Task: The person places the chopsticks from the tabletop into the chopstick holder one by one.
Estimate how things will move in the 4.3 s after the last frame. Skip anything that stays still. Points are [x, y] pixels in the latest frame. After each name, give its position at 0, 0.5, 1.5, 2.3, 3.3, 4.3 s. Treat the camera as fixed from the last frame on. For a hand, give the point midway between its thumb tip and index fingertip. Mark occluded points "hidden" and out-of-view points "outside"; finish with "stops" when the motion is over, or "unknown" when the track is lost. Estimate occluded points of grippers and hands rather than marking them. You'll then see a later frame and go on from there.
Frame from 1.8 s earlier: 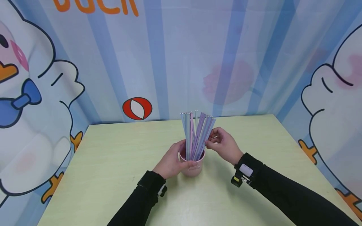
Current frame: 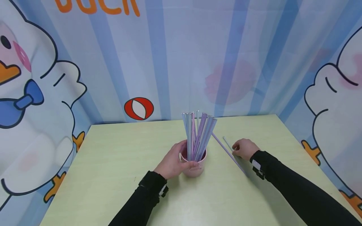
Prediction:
light blue chopstick: [239, 158] [249, 162] [247, 150] [224, 129] [217, 124] [208, 140]
right hand: [230, 148] [236, 149] [238, 138] [222, 119] [217, 118] [208, 138]

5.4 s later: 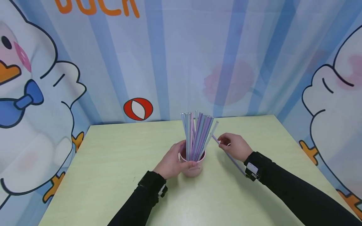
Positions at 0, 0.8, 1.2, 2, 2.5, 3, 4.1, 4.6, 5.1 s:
purple chopstick: [229, 156] [229, 155] [230, 155] [247, 163] [244, 152] [231, 134] [218, 126] [211, 136] hidden
right hand: [216, 141] [218, 145] [219, 145] [234, 151] [235, 140] [229, 123] [217, 122] [210, 133] unknown

